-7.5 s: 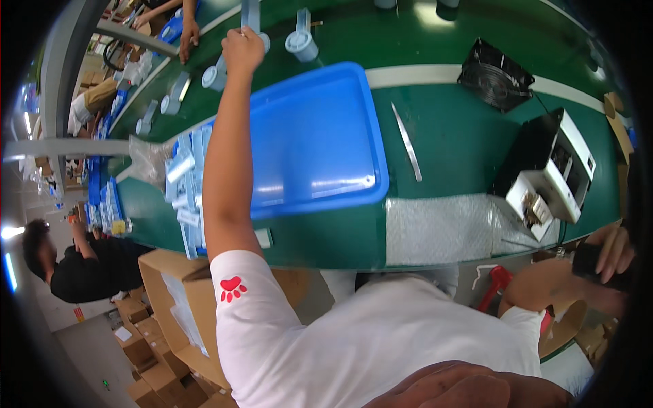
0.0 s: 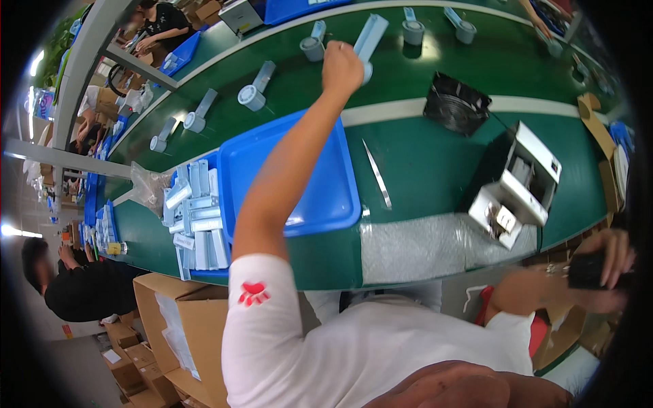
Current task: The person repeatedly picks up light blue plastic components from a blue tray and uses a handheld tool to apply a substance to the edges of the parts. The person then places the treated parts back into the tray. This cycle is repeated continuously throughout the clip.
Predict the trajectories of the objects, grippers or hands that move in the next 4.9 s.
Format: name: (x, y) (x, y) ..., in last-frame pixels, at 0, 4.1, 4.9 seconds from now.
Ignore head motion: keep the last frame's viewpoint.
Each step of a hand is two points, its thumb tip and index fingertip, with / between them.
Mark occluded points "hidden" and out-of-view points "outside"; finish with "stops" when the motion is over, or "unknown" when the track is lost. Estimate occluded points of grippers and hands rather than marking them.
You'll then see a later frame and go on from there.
black electric screwdriver: hidden (527, 245) (566, 273)
light blue plastic housing: hidden (446, 244) (438, 232)
left hand: (345, 46)/(345, 51) (417, 242)/(427, 237) (412, 240)/(421, 233)

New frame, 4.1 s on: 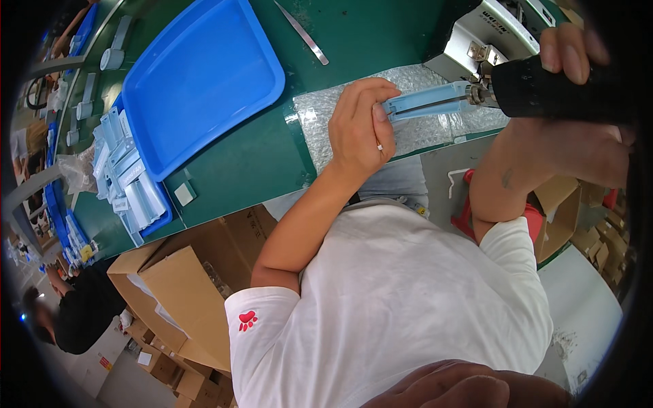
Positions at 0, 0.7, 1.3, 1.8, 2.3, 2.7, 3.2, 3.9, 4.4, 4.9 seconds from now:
black electric screwdriver: (551, 90) (608, 143) (588, 69) (565, 84) (549, 84) (560, 121) (583, 112) (608, 102) hidden (579, 53)
light blue plastic housing: (420, 103) (407, 89) (403, 99) (424, 103) (423, 100) (429, 107) outside outside stops
light blue plastic housing: (114, 49) (114, 49) (114, 49) (114, 49) (114, 49) (114, 49) (114, 49) (133, 33) (165, 3) (399, 74)
left hand: (378, 100)/(391, 93) (370, 98)/(382, 90) (376, 105)/(385, 94) (381, 103)/(391, 93) (381, 103)/(390, 93) (386, 106)/(396, 97) outside (150, 28)/(135, 29) (159, 7)/(166, 11) (364, 90)/(371, 72)

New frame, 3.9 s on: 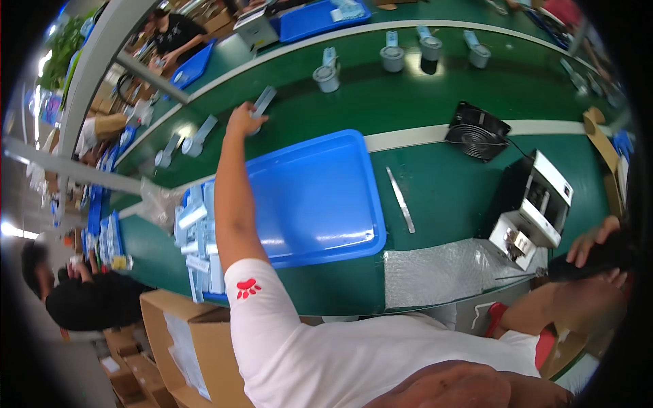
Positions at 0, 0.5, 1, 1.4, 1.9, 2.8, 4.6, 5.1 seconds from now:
black electric screwdriver: (590, 261) (595, 245) (567, 246) (542, 247) (586, 257) (552, 265) (570, 265) (571, 269)
light blue plastic housing: (259, 107) (311, 117) (462, 247) (468, 260) (451, 260) (469, 260) (462, 248) (467, 257)
left hand: (276, 113)/(261, 104) (311, 122)/(311, 125) (438, 256)/(445, 242) (442, 260)/(450, 251) (437, 262)/(443, 252) (443, 258)/(450, 251) (439, 257)/(445, 245) (443, 259)/(450, 250)

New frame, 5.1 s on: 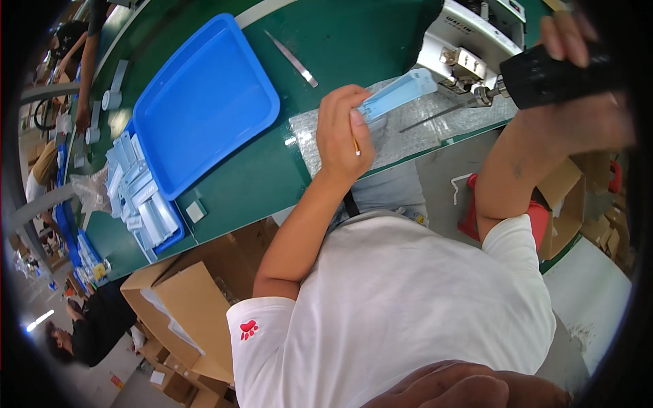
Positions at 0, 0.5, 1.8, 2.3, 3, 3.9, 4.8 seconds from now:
black electric screwdriver: (556, 75) (494, 54) (536, 36) (507, 47) (502, 60) (595, 96) (563, 45)
light blue plastic housing: (391, 97) (398, 100) (377, 96) (396, 98) (406, 102) outside outside
light blue plastic housing: (114, 90) (114, 90) (114, 90) (114, 90) (114, 90) (114, 90) (135, 26)
left hand: (356, 109)/(365, 97) (358, 110)/(366, 99) (351, 111)/(358, 95) (357, 110)/(365, 98) (365, 115)/(369, 101) (184, 0)/(186, 4) (130, 39)/(135, 43)

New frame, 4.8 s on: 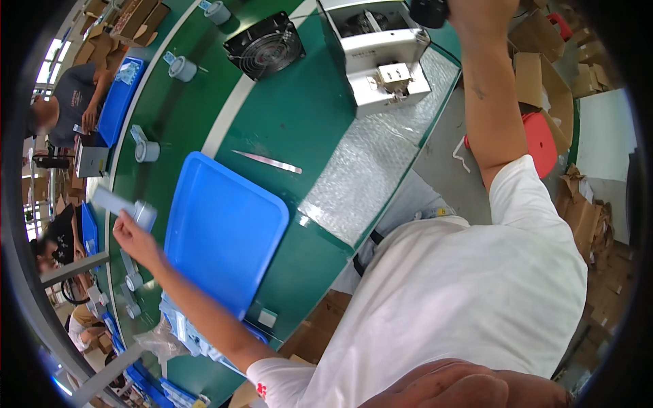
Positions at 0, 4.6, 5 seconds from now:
black electric screwdriver: (431, 10) hidden (385, 89)
light blue plastic housing: (127, 208) (358, 150) (357, 149)
left hand: (122, 214)/(128, 214) (336, 177)/(337, 164) (333, 177)/(336, 163)

